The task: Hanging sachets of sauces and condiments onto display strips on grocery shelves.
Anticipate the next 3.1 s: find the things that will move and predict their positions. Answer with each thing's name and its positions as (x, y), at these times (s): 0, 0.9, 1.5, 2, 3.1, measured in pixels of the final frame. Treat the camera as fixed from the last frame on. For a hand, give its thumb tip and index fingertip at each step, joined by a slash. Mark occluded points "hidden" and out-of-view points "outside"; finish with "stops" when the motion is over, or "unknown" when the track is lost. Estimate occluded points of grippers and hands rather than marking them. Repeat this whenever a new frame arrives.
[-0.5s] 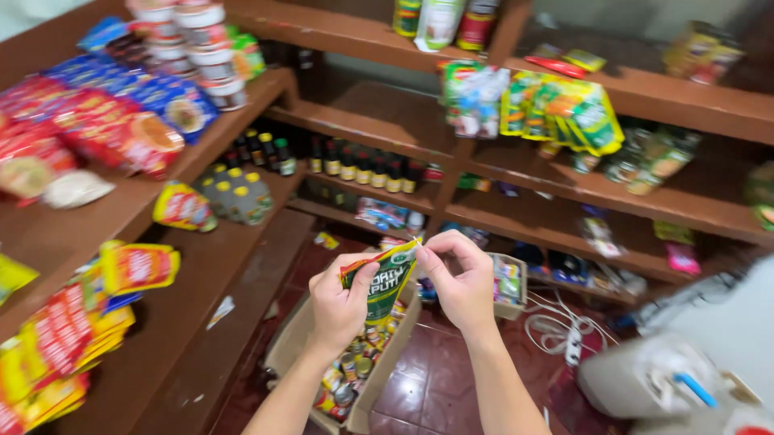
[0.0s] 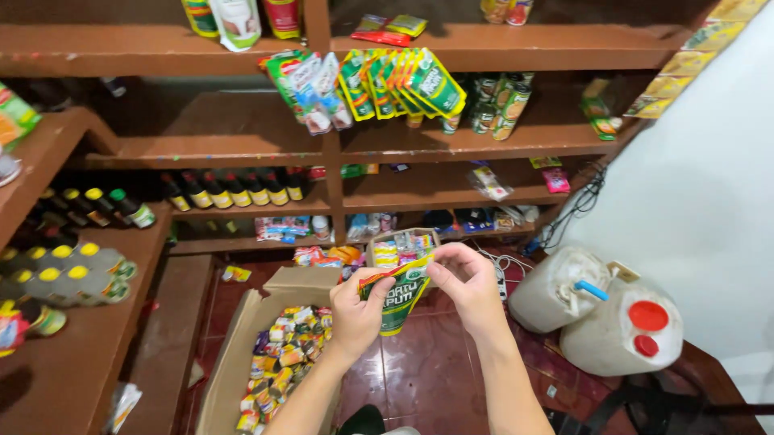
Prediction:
green Datu Puti sachet: (400, 294) (461, 123) (462, 72) (453, 75) (453, 73)
left hand: (390, 278)/(387, 272) (452, 118)/(449, 109) (454, 64)/(450, 62) (442, 63)/(438, 64) (442, 63)/(439, 62)
right hand: (431, 266)/(432, 258) (472, 113)/(475, 111) (461, 54)/(465, 49) (446, 51)/(449, 47) (447, 51)/(450, 47)

